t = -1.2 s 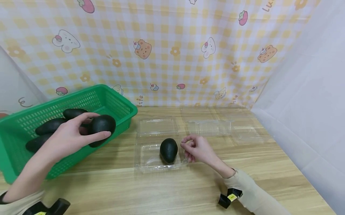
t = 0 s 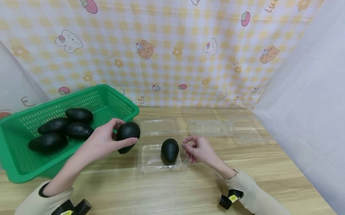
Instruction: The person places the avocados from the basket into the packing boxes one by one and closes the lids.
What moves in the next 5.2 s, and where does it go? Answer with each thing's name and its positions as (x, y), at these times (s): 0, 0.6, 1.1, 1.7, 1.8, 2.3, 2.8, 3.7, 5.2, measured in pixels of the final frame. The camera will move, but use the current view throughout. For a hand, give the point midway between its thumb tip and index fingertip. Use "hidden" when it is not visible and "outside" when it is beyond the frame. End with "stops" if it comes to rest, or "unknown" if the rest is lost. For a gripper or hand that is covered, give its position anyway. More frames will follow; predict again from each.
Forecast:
dark avocado: (128, 137) (143, 141) (151, 145) (155, 148) (155, 148) (156, 151) (154, 152) (151, 152) (151, 152)
left hand: (128, 132) (144, 138) (152, 143) (155, 146) (155, 146) (156, 147) (154, 147) (139, 136) (138, 135)
right hand: (180, 146) (181, 146) (181, 146) (181, 146) (181, 146) (180, 146) (180, 146) (181, 144) (179, 136)

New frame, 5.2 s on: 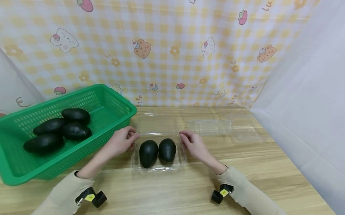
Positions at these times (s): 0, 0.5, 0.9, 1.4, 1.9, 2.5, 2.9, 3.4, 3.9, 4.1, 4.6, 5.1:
dark avocado: (148, 153) (148, 153) (148, 153) (148, 153) (148, 153) (148, 153) (148, 153) (148, 153) (148, 153) (150, 149) (150, 144) (151, 140)
dark avocado: (167, 150) (167, 150) (167, 150) (167, 150) (167, 150) (167, 150) (167, 150) (167, 150) (167, 150) (169, 148) (168, 142) (168, 139)
left hand: (136, 135) (136, 134) (136, 134) (136, 132) (135, 134) (133, 133) (133, 131) (134, 135) (134, 144) (134, 144) (135, 138) (134, 138)
right hand: (177, 136) (178, 135) (179, 134) (180, 133) (180, 134) (181, 134) (182, 134) (181, 136) (181, 145) (181, 145) (182, 140) (182, 139)

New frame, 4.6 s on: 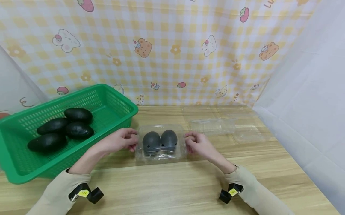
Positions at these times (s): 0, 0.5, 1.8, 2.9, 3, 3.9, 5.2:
dark avocado: (151, 143) (152, 140) (152, 136) (153, 133) (153, 133) (153, 132) (153, 122)
dark avocado: (169, 141) (168, 138) (168, 134) (169, 131) (169, 131) (169, 130) (167, 120)
clear plastic clamshell box: (161, 143) (161, 139) (161, 135) (162, 133) (162, 133) (162, 132) (160, 121)
left hand: (136, 137) (136, 137) (138, 147) (142, 148) (142, 148) (142, 146) (143, 135)
right hand: (183, 139) (183, 138) (182, 147) (182, 143) (182, 143) (181, 141) (177, 128)

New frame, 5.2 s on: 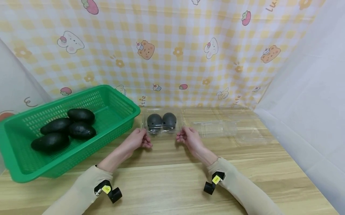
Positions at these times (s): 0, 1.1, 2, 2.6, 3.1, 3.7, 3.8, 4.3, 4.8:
dark avocado: (155, 123) (153, 115) (152, 111) stops
dark avocado: (169, 121) (167, 114) (165, 110) stops
clear plastic clamshell box: (162, 122) (160, 115) (159, 110) stops
left hand: (145, 136) (144, 124) (143, 118) (147, 118) (155, 121) (162, 124) (163, 124) (170, 125) (176, 125)
right hand: (179, 130) (175, 121) (173, 117) (172, 117) (168, 119) (170, 112) (171, 111) (187, 105) (207, 101)

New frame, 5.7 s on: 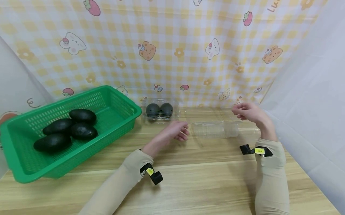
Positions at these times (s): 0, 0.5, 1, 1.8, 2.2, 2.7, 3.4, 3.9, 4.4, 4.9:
clear plastic clamshell box: (211, 124) (211, 124) (211, 125) (208, 129) (206, 130) (205, 133) (204, 137) (203, 139) (201, 145) (199, 152)
left hand: (187, 126) (192, 126) (193, 130) (186, 136) (185, 138) (183, 140) (182, 145) (181, 147) (179, 153) (176, 160)
right hand: (231, 110) (232, 119) (230, 127) (226, 136) (224, 137) (223, 141) (224, 146) (223, 147) (224, 154) (222, 159)

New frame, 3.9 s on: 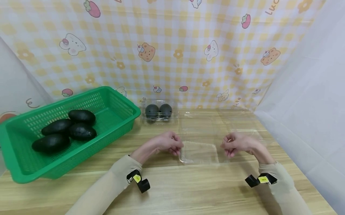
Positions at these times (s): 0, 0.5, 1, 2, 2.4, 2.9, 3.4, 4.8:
clear plastic clamshell box: (201, 140) (200, 145) (198, 153) (183, 158) (176, 157) (170, 157) (165, 156) (162, 151)
left hand: (180, 147) (178, 153) (175, 160) (159, 165) (152, 164) (145, 165) (138, 164) (136, 155)
right hand: (222, 148) (222, 155) (221, 160) (208, 161) (202, 160) (194, 159) (187, 159) (184, 155)

